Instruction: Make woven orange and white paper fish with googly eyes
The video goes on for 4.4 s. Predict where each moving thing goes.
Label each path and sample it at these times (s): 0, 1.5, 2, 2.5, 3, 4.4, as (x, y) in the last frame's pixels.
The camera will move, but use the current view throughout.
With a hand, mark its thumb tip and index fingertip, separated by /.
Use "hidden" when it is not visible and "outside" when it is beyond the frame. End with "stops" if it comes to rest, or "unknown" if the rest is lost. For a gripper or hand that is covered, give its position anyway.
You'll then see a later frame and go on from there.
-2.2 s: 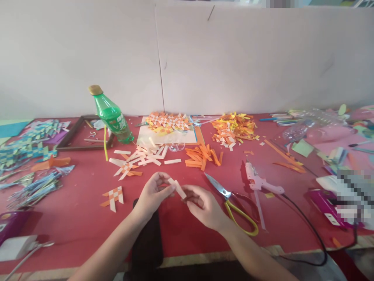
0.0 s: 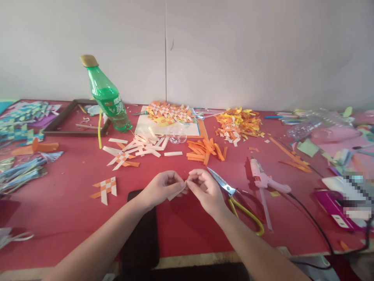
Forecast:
orange folded paper strip: hidden hidden (204, 163) (193, 178) stops
pink hot glue gun: (261, 177) (261, 177) (261, 177) (261, 176) hidden (222, 196)
left hand: (188, 182)/(183, 187) (182, 179)/(175, 178) (181, 178)/(175, 177) (180, 176)/(175, 174) (181, 176)/(177, 173) (187, 183)/(183, 181)
right hand: (188, 181)/(190, 176) (210, 160)/(204, 163) (205, 159)/(199, 157) (270, 181)/(267, 179) unknown

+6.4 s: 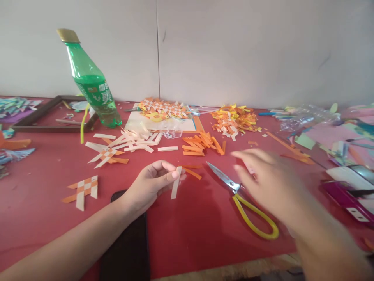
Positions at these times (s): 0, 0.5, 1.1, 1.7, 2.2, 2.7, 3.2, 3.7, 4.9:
white folded paper strip: (176, 183) (176, 183) (179, 190) (181, 194) (182, 192) (184, 193) (182, 191) (182, 194) (182, 191)
orange folded paper strip: (192, 173) (192, 174) (192, 177) (197, 180) stops
pink hot glue gun: (245, 171) (254, 171) stops
left hand: (179, 172)/(172, 173) (179, 172)/(172, 174) (185, 180)/(182, 177) (188, 183)/(183, 180) (188, 183)/(185, 183) (189, 186)/(186, 176) (186, 183)/(184, 174) (188, 186)/(184, 178) (187, 182)/(186, 184)
right hand: (239, 163)/(231, 153) (193, 167)/(191, 169) (194, 174)/(192, 172) (191, 180)/(190, 179) (191, 180)/(191, 180) (191, 177)/(192, 177) (191, 179)/(192, 179) (191, 179)/(192, 180) (192, 182)/(190, 183)

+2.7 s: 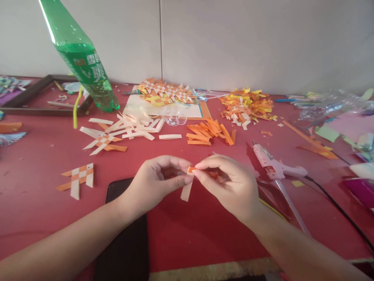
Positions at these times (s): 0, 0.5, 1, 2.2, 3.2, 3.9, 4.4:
white folded paper strip: (188, 187) (186, 185) (186, 188) (185, 184) (183, 189) (181, 194) (181, 196)
orange folded paper strip: (203, 173) (202, 173) (202, 174) (203, 175) (211, 178) (211, 179) (211, 181)
left hand: (194, 179)/(191, 167) (191, 176)/(188, 165) (193, 179)/(189, 170) (192, 174)/(191, 177) (191, 171)/(191, 176) (190, 173)/(188, 176) (190, 175)/(190, 179)
right hand: (197, 169)/(198, 169) (196, 170)/(197, 171) (196, 171)/(198, 172) (198, 174)/(195, 176) (197, 174)/(200, 181) (195, 176)/(197, 180) (194, 177)/(196, 183)

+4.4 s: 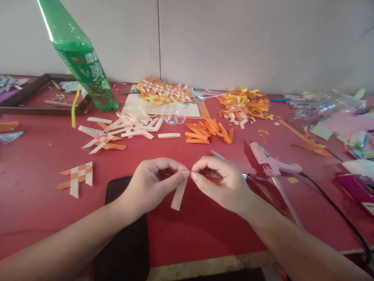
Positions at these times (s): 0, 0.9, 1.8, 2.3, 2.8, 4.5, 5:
white folded paper strip: (180, 193) (200, 200) (192, 151) (188, 147) (192, 149) (193, 152) (193, 153)
orange folded paper strip: (209, 178) (195, 176) (196, 171) (189, 170) (190, 173) stops
pink hot glue gun: (266, 162) (266, 162) (266, 162) (250, 175) (230, 191) hidden hidden
left hand: (188, 172)/(188, 176) (193, 181)/(192, 170) (184, 161)/(178, 161) (178, 158)/(175, 158) (179, 161)/(176, 161) (180, 162)/(177, 165) (181, 162)/(177, 164)
right hand: (193, 174)/(194, 179) (194, 169)/(195, 178) (281, 167)/(278, 157) unknown

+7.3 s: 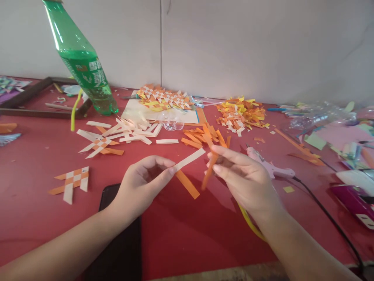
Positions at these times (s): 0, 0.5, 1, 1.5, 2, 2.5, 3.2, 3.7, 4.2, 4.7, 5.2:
white folded paper strip: (189, 159) (196, 175) (195, 173) (196, 172) (198, 172) (196, 171) (202, 171) (200, 172) (201, 171) (203, 174) (200, 169)
orange folded paper strip: (188, 184) (185, 188) (186, 189) (189, 191) (191, 191) (191, 191) (193, 190) (192, 189) (193, 191) (192, 195) (195, 198)
orange folded paper strip: (210, 165) (212, 173) (205, 184) (209, 177) (208, 170) (200, 173) (195, 175) (190, 177) (190, 176) (192, 180) (196, 185)
left hand: (176, 168)/(173, 170) (175, 178)/(178, 178) (175, 179)/(179, 179) (177, 177)/(180, 179) (178, 178)/(180, 178) (178, 179)/(180, 178) (179, 178)/(183, 178) (179, 179)/(183, 177) (181, 179)/(183, 177) (182, 181)/(185, 180) (186, 180)/(183, 174)
right hand: (214, 167)/(214, 148) (210, 170)/(209, 158) (206, 174)/(215, 149) (201, 181)/(204, 152) (202, 177)/(203, 169) (196, 179)/(192, 170) (196, 178)/(187, 175) (194, 180)/(186, 174) (195, 178)/(187, 176) (196, 182)/(191, 180) (191, 183)/(190, 184)

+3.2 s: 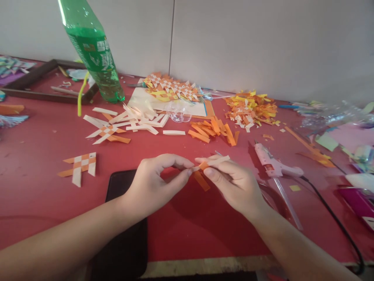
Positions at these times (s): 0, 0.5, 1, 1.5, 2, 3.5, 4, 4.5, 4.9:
white folded paper strip: (212, 162) (209, 164) (211, 163) (212, 166) (210, 161) (205, 163) (204, 166) (206, 160) (209, 171)
orange folded paper strip: (201, 180) (201, 180) (201, 181) (200, 185) (203, 188) (201, 192) (199, 194) (200, 185) (207, 151)
orange folded paper strip: (204, 166) (199, 168) (199, 167) (201, 171) (204, 176) (202, 182) (202, 185) (202, 179) (210, 162)
left hand: (188, 168)/(192, 169) (187, 169)/(191, 168) (189, 170)/(191, 167) (191, 172)/(193, 170) (195, 171)/(192, 165) (196, 168)/(196, 177) (198, 174)/(193, 180) (197, 168)/(195, 170) (179, 148)/(177, 172)
right hand: (205, 169)/(195, 166) (202, 171)/(195, 165) (203, 170)/(196, 167) (204, 174)/(200, 171) (200, 174)/(198, 175) (198, 177)/(199, 185) (197, 182)/(196, 183) (198, 174)/(199, 178) (212, 164)/(207, 162)

